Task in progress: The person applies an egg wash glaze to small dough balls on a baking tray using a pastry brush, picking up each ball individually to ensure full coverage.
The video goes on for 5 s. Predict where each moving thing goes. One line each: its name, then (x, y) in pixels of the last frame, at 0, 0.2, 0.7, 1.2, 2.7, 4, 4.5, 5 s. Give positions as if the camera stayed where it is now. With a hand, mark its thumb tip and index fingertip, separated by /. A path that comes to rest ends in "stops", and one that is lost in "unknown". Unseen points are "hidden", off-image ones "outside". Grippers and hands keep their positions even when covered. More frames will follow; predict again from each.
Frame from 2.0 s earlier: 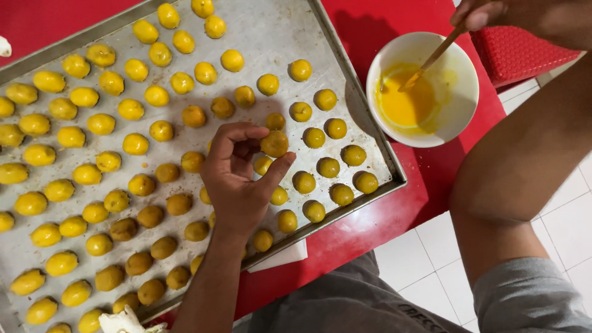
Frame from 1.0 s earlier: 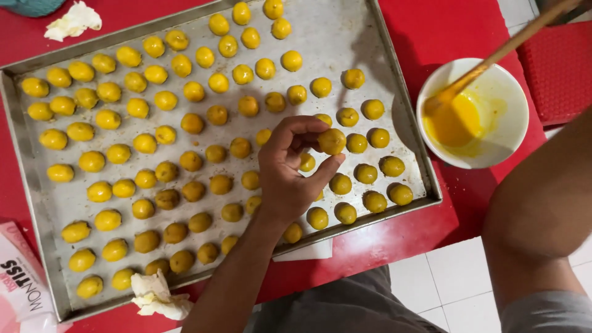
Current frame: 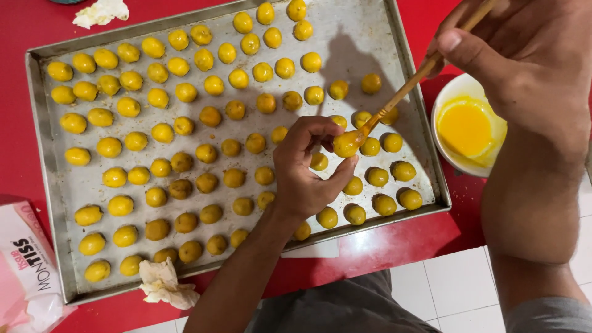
wooden-handled pastry brush: (421, 72) (421, 74) (426, 76) (423, 79) (452, 72) (502, 64) (531, 34) (511, 36)
small yellow dough ball: (345, 145) (344, 145) (345, 143) (349, 145) (344, 133) (328, 137) (316, 127) (319, 127)
left hand: (353, 156)/(338, 134) (352, 156)/(334, 136) (354, 154)/(335, 133) (356, 156)/(343, 133) (350, 149)/(330, 127) (336, 150)/(315, 123) (324, 139)/(298, 117) (326, 139)/(300, 120)
right hand: (437, 33)/(449, 35) (438, 36)/(453, 33) (437, 41)/(444, 49) (398, 80)/(451, 45) (444, 67)/(509, 22) (456, 93)/(497, 58) (480, 70)/(523, 29) (467, 71)/(500, 33)

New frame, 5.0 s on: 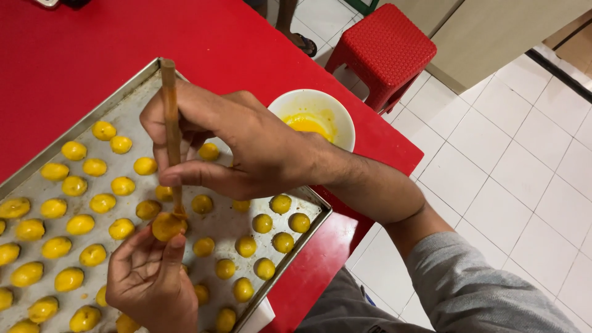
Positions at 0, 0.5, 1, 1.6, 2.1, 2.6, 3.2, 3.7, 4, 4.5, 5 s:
wooden-handled pastry brush: (173, 139) (173, 139) (177, 149) (171, 160) (188, 142) (188, 146) (173, 190) (208, 137) (184, 156) (179, 175) (183, 156)
small yellow dough ball: (168, 227) (166, 228) (173, 226) (174, 229) (161, 230) (160, 229) (163, 231) (160, 228) (156, 236) (171, 231) (154, 241)
left hand: (178, 234)/(147, 232) (175, 235)/(142, 229) (186, 234)/(154, 230) (188, 237)/(155, 232) (173, 238)/(145, 232) (176, 237)/(146, 230) (181, 235)/(149, 234) (170, 239)/(147, 229) (167, 243)/(137, 239) (174, 240)/(142, 241) (168, 249)/(131, 245)
right hand: (160, 181)/(158, 145) (156, 179)/(157, 142) (155, 194)/(161, 160) (150, 202)/(150, 168) (166, 175)/(170, 133) (164, 174)/(182, 133) (162, 208)/(172, 170) (190, 168)/(200, 126) (165, 198)/(165, 163) (159, 208)/(164, 177) (172, 191)/(169, 161)

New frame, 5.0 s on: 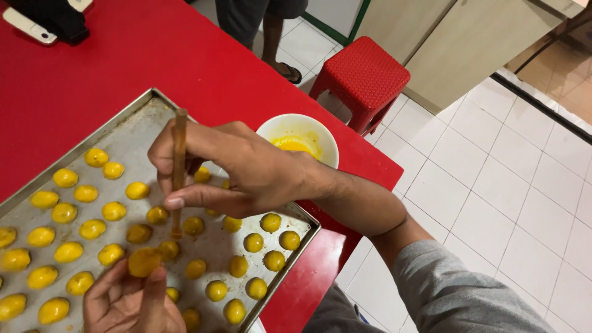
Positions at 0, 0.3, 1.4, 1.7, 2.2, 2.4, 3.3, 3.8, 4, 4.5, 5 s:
wooden-handled pastry brush: (178, 174) (184, 176) (183, 175) (183, 173) (177, 188) (177, 188) (183, 184) (181, 191) (180, 189) (186, 177) (192, 165)
small yellow dough ball: (144, 262) (165, 248) (153, 254) (150, 254) (163, 252) (160, 255) (160, 250) (160, 252) (155, 255) (146, 255) (164, 250)
left hand: (158, 269)/(120, 268) (181, 259)/(145, 252) (171, 258)/(134, 258) (168, 260)/(132, 259) (178, 256)/(145, 254) (177, 257)/(141, 256) (176, 256)/(140, 254) (177, 255)/(139, 250) (172, 258)/(135, 251) (161, 263)/(124, 254) (171, 263)/(136, 247)
right hand: (167, 206)/(165, 179) (165, 211)/(172, 183) (169, 201)/(184, 161) (173, 200)/(175, 164) (168, 207)/(176, 169) (169, 210)/(176, 169) (178, 201)/(183, 162) (166, 216)/(175, 177) (173, 208)/(180, 166) (175, 205)/(182, 164) (170, 214)/(165, 178)

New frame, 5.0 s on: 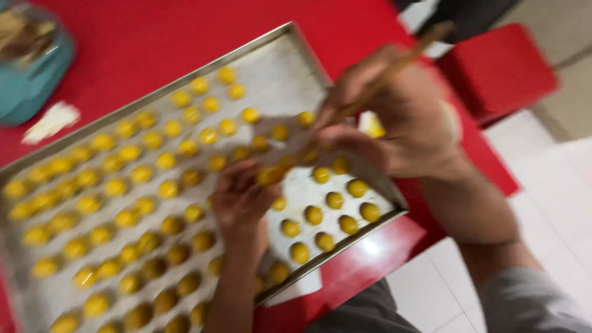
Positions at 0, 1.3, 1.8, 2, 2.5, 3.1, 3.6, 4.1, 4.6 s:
wooden-handled pastry brush: (365, 97) (343, 108) (355, 109) (352, 112) (351, 109) (355, 114) (354, 116) (341, 120) (354, 116)
small yellow dough ball: (269, 176) (257, 173) (272, 175) (268, 175) (257, 175) (260, 175) (263, 175) (254, 171) (269, 173)
left hand: (273, 190)/(247, 164) (263, 183)/(237, 166) (280, 187)/(251, 164) (277, 186)/(249, 165) (263, 185)/(240, 167) (270, 183)/(245, 168) (273, 185)/(249, 168) (260, 183)/(238, 167) (276, 184)/(248, 167)
right hand: (323, 139)/(336, 102) (310, 138)/(325, 108) (311, 138)/(341, 109) (315, 135)/(348, 105) (317, 133)/(346, 99) (318, 132)/(353, 105) (314, 140)/(345, 112) (310, 149)/(327, 126) (316, 136)/(351, 107)

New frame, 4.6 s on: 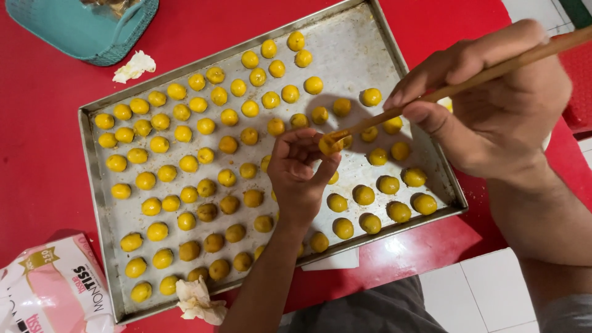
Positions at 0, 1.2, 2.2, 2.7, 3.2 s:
wooden-handled pastry brush: (460, 87) (476, 78) (455, 81) (461, 87) (466, 82)
right hand: (407, 105)/(459, 76) (409, 105)/(451, 78) (402, 109)/(420, 87) (401, 112)/(434, 88) (434, 102)/(448, 76)

